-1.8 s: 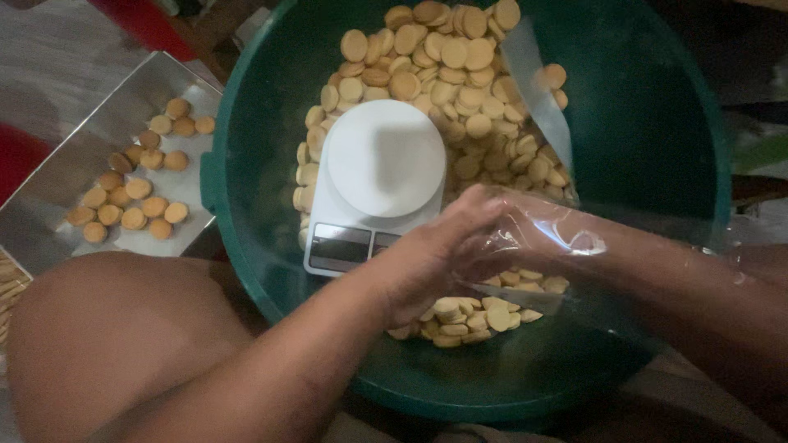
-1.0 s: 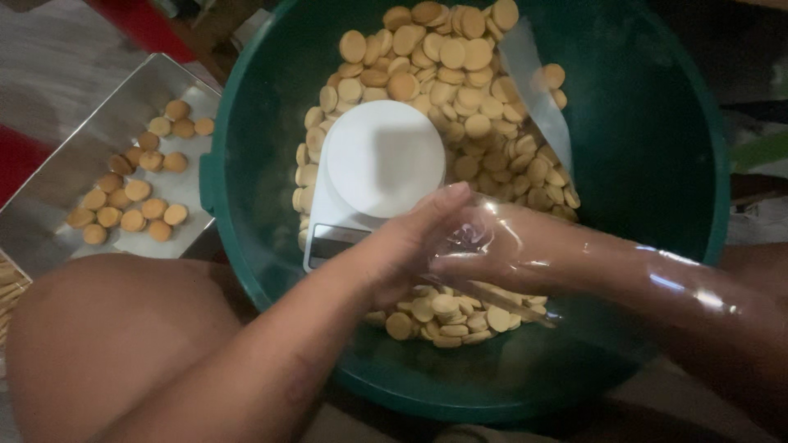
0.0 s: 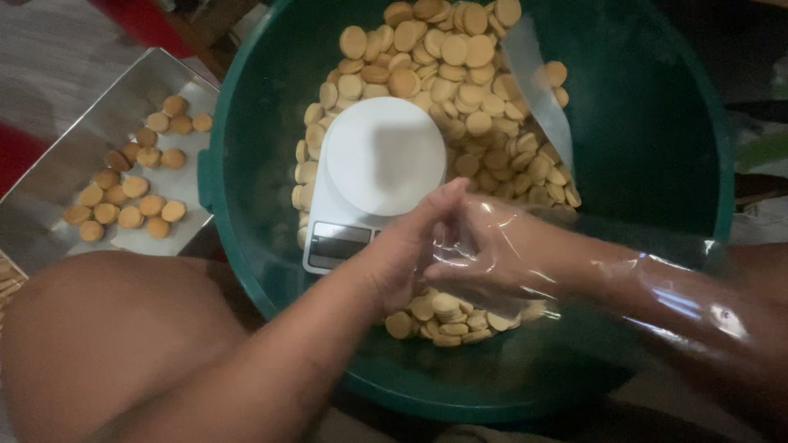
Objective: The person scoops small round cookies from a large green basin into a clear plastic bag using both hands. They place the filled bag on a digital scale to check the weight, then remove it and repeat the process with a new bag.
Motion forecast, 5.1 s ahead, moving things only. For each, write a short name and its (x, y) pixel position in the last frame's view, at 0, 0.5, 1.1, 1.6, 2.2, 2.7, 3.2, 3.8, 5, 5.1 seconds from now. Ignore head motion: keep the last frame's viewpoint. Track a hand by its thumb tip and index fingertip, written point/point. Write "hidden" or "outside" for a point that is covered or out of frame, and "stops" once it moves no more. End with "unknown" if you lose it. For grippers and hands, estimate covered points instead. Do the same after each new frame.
clear plastic bag: (573, 273) (574, 263) (558, 266) (576, 269) (462, 266) (481, 309) (435, 307) (492, 296) (487, 309) (487, 309)
left hand: (451, 179)/(479, 217) (479, 186)/(491, 202) (462, 163)/(486, 208) (532, 231)/(484, 199) (584, 289)/(614, 203) (516, 235)/(519, 233) (439, 264)/(464, 239) (457, 246)/(494, 223) (468, 241)/(497, 242) (469, 242)/(495, 244)
right hand: (427, 277)/(436, 232) (449, 253)/(436, 218) (441, 276)/(417, 239) (451, 270)/(447, 252) (496, 284)/(490, 264) (486, 283)/(482, 273) (528, 145)/(523, 157) (521, 324)/(518, 305) (488, 321)/(465, 286) (487, 326)/(464, 291)

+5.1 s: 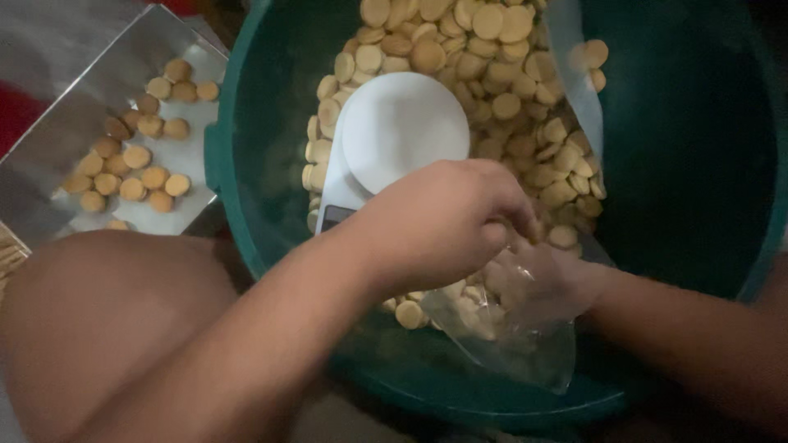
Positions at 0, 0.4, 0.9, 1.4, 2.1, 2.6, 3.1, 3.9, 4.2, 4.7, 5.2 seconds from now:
clear plastic bag: (517, 308) (513, 301) (512, 282) (517, 263) (539, 235) (527, 220) (529, 195) (535, 201) (531, 203) (526, 205) (519, 207)
handful of round cookies: hidden hidden hidden (568, 235) (606, 102) (564, 144) hidden hidden hidden hidden hidden
left hand: (502, 235)/(529, 238) (502, 234)/(533, 225) (509, 231)/(539, 199) (514, 234)/(550, 204) (555, 167)/(555, 160) (536, 170)/(539, 137) (504, 187)/(491, 156) (494, 207)/(518, 146) (479, 205)/(518, 149) (489, 208)/(504, 141) (480, 207)/(504, 141)
right hand: (504, 320)/(480, 282) (526, 337)/(497, 300) (546, 340)/(513, 306) (577, 261)/(544, 239) (553, 154)/(584, 56) (554, 188)/(539, 109) (597, 146)/(599, 126) (523, 260)/(508, 210) (551, 294)/(525, 229) unknown

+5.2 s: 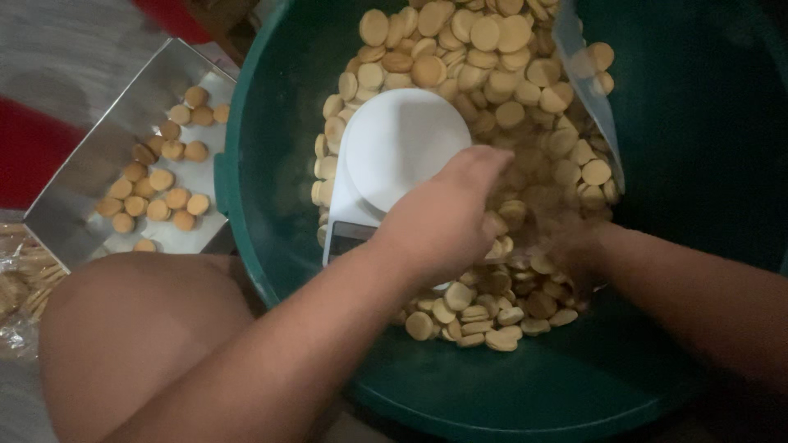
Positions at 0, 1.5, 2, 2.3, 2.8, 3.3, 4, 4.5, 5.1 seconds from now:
clear plastic bag: (523, 215) (516, 223) (514, 216) (518, 213) (523, 213) (524, 210) (514, 212) (539, 205) (560, 251)
handful of round cookies: hidden hidden hidden hidden hidden (553, 322) (537, 293) (675, 126) (639, 216)
left hand: (483, 217)/(505, 148) (480, 228)/(519, 174) (465, 220)/(498, 160) (472, 223)/(497, 161) (480, 220)/(497, 165) (475, 210)/(495, 166) (478, 214)/(498, 167) (512, 206)/(525, 153) (570, 241)/(540, 147)

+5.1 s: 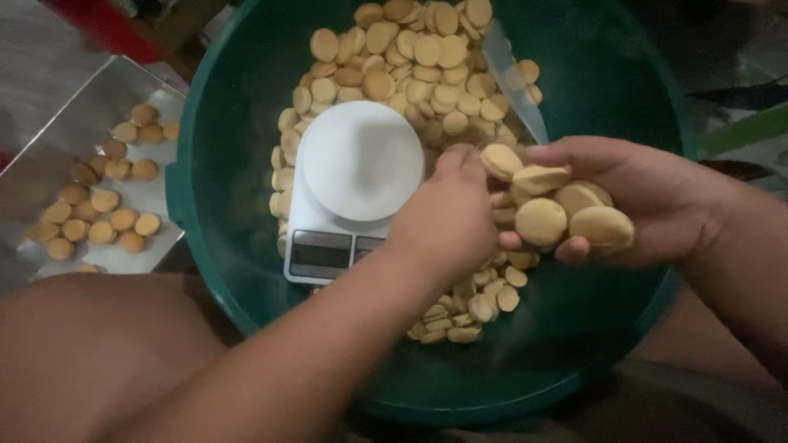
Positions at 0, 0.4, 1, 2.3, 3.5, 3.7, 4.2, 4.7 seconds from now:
clear plastic bag: (499, 240) (505, 215) (489, 224) (467, 221) (462, 216) stops
left hand: (506, 230)/(476, 149) (480, 236)/(474, 153) (446, 230)/(481, 158) (422, 225)/(455, 178) (407, 207)/(454, 173) (410, 229)/(472, 186) (425, 210)/(471, 164) (428, 206)/(467, 155)
right hand: (539, 152)/(499, 192) (553, 146)/(526, 199) (515, 200)/(506, 191) (498, 260)/(485, 240) (477, 294)/(461, 258) (462, 265)/(457, 223) (495, 292)/(481, 257) (484, 286)/(465, 257)

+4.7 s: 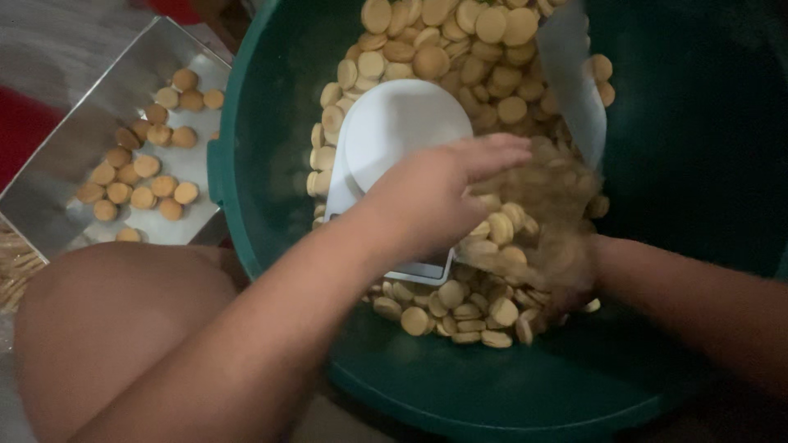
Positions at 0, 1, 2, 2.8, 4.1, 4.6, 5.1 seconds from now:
clear plastic bag: (523, 215) (523, 208) (523, 256) (532, 242) (577, 275) (577, 254) (552, 229)
left hand: (482, 204)/(533, 150) (466, 204)/(510, 140) (538, 224)/(533, 172) (497, 233)/(538, 171) (566, 260)/(612, 172) (576, 264)/(590, 163) (514, 225)/(547, 148)
right hand: (522, 287)/(503, 253) (540, 310)/(502, 279) (600, 143)/(539, 176) (502, 294)/(483, 262) (520, 305)/(496, 280) (522, 285)/(504, 259) (544, 287)/(539, 269)

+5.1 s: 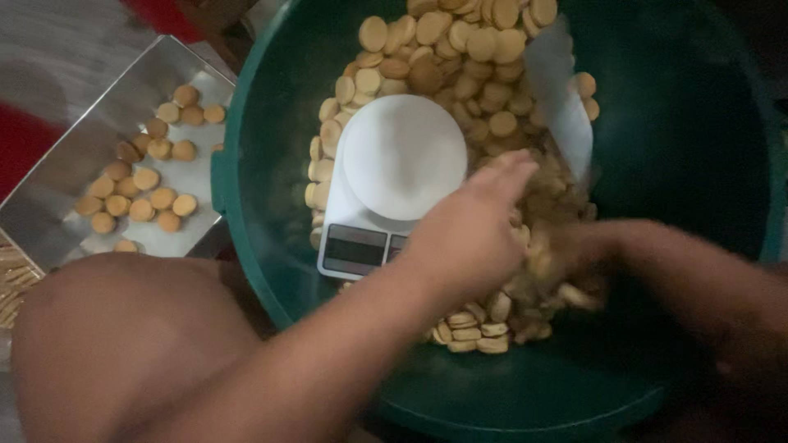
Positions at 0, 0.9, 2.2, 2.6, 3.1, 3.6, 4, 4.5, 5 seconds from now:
clear plastic bag: (539, 234) (527, 234) (532, 221) (526, 220) (526, 207) stops
left hand: (503, 231)/(532, 158) (510, 196)/(510, 135) (495, 225)/(532, 164) (486, 210)/(535, 152) (487, 196)/(526, 132) (491, 196)/(527, 125) stops
right hand: (535, 292)/(530, 275) (518, 239)/(496, 191) (512, 242)/(509, 226) (510, 252)/(506, 237) (511, 261)/(505, 247) (512, 263)/(504, 248) (512, 266)/(503, 251) (505, 265)/(495, 250) (505, 265)/(494, 250)

